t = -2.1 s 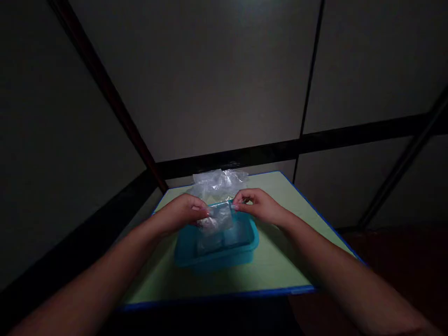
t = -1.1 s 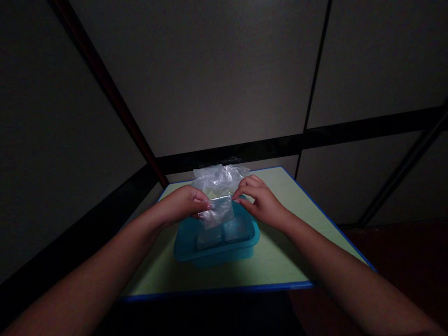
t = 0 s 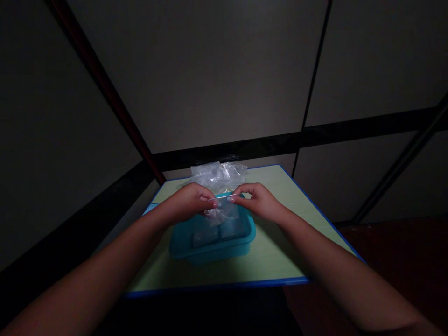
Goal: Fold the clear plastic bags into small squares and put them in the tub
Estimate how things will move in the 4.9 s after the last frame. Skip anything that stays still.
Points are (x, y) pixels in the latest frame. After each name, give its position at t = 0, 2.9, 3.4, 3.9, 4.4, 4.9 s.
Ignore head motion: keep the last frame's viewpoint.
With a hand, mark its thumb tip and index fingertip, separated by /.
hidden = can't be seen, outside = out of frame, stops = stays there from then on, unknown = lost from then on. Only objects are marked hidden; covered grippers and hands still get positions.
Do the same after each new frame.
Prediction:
small folded clear plastic bag: (221, 208) (225, 230) (227, 229) (224, 227) stops
right hand: (229, 200)/(230, 202) (240, 230)/(235, 237) (247, 224)/(239, 229) unknown

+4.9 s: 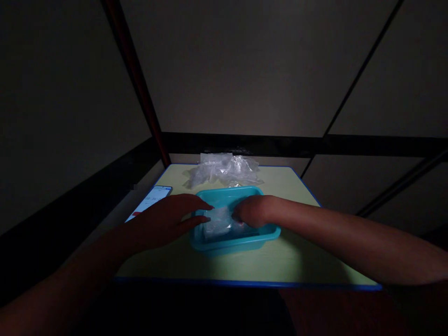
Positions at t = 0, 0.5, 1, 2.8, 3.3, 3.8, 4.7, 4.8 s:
teal plastic tub: (234, 224) (235, 225) (235, 225) (317, 194) (306, 188) (296, 181) stops
clear plastic glove-shaped bag: (201, 175) (201, 175) (201, 175) (201, 175) (200, 173) (199, 175) (221, 203) (223, 206)
left hand: (206, 220)/(213, 212) (166, 224)/(177, 219) (178, 233)/(185, 219) (208, 187)/(203, 180) (201, 176)/(200, 176) (195, 181)/(197, 183) (222, 183)/(222, 194) (223, 185)/(223, 198)
right hand: (252, 223)/(241, 225) (248, 211)/(236, 222) (240, 209)/(222, 216) (344, 181)/(340, 192) unknown

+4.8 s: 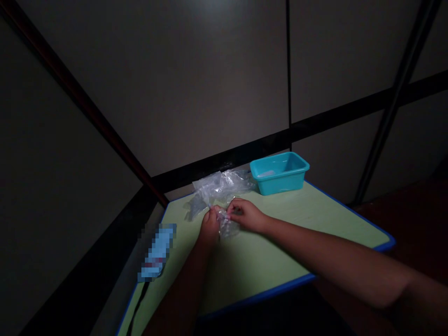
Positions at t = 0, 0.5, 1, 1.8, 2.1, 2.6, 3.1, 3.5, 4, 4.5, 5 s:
clear plastic glove-shaped bag: (225, 223) (238, 225) (238, 241) (243, 236) (239, 224) (225, 230) (227, 232) (224, 230) (218, 228) (224, 232) (223, 229)
left hand: (216, 204)/(222, 216) (226, 213)/(223, 210) (235, 220)/(223, 222) (225, 210)/(227, 215) (220, 210)/(221, 212) (205, 202)/(209, 203) (217, 206)/(216, 211) (206, 201)/(211, 206) (205, 203)/(206, 209) (224, 214)/(221, 214) (210, 214)/(207, 217)
right hand: (228, 218)/(228, 216) (233, 203)/(235, 202) (226, 211)/(235, 215) (230, 214)/(233, 221) (233, 201)/(239, 210) (229, 216)/(233, 214) (231, 209)/(237, 209) (234, 204)/(236, 206) (234, 208)/(232, 210) (233, 200)/(234, 205) (244, 204)/(247, 208)

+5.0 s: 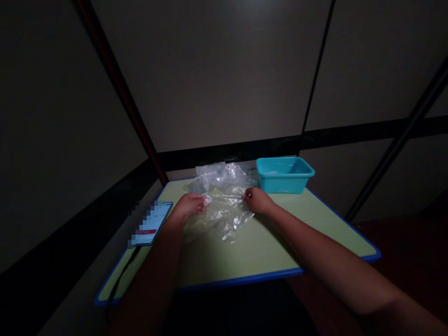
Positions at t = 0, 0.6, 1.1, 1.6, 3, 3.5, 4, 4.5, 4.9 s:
clear plastic glove-shaped bag: (221, 214) (217, 213) (223, 220) (220, 222) (224, 222) (227, 224) (226, 226) stops
left hand: (209, 198)/(206, 201) (192, 184)/(187, 181) (224, 215)/(222, 204) (227, 236)/(222, 202) (223, 211)/(215, 213) (224, 211)/(216, 210) (227, 223)/(219, 199) (224, 209)/(213, 192) (236, 220)/(231, 202)
right hand: (243, 196)/(245, 201) (242, 193)/(241, 198) (238, 195)/(239, 196) (231, 205)/(233, 213) (232, 218)/(235, 230) (233, 208)/(229, 210) (231, 226)/(228, 205) (231, 222)/(231, 201) (230, 231)/(229, 201)

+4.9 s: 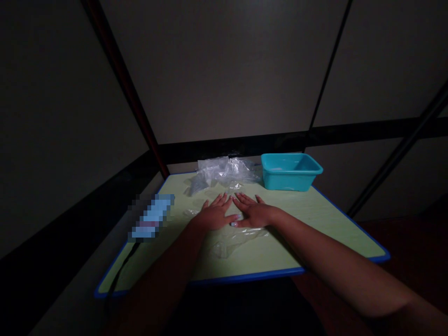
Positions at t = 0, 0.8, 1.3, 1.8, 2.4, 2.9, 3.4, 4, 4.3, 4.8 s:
clear plastic glove-shaped bag: (227, 224) (225, 222) (223, 221) (224, 222) (223, 217) (224, 216) (221, 213) (221, 210) (222, 212) (224, 216)
left hand: (238, 216)/(233, 197) (218, 197)/(208, 184) (194, 229)/(201, 229) (229, 242)/(221, 237) (222, 243)/(212, 248) (230, 252)/(221, 237) (228, 240)/(228, 237) (217, 230)/(219, 227) (217, 232)/(220, 234) (206, 259)/(213, 255)
right hand: (232, 227)/(232, 197) (233, 223)/(233, 193) (232, 217)/(233, 193) unknown

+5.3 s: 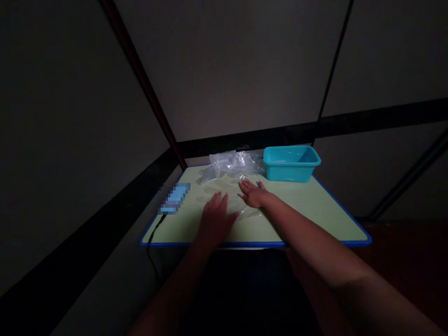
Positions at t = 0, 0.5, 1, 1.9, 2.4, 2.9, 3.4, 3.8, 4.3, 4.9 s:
left hand: (236, 211)/(229, 195) (256, 202)/(242, 192) (234, 217)/(221, 204) (259, 197)/(246, 187) (241, 200)/(234, 191) (219, 200)/(213, 192) (220, 199)/(208, 191) (250, 192)/(242, 187) (236, 198)/(234, 188) (222, 199)/(220, 191)

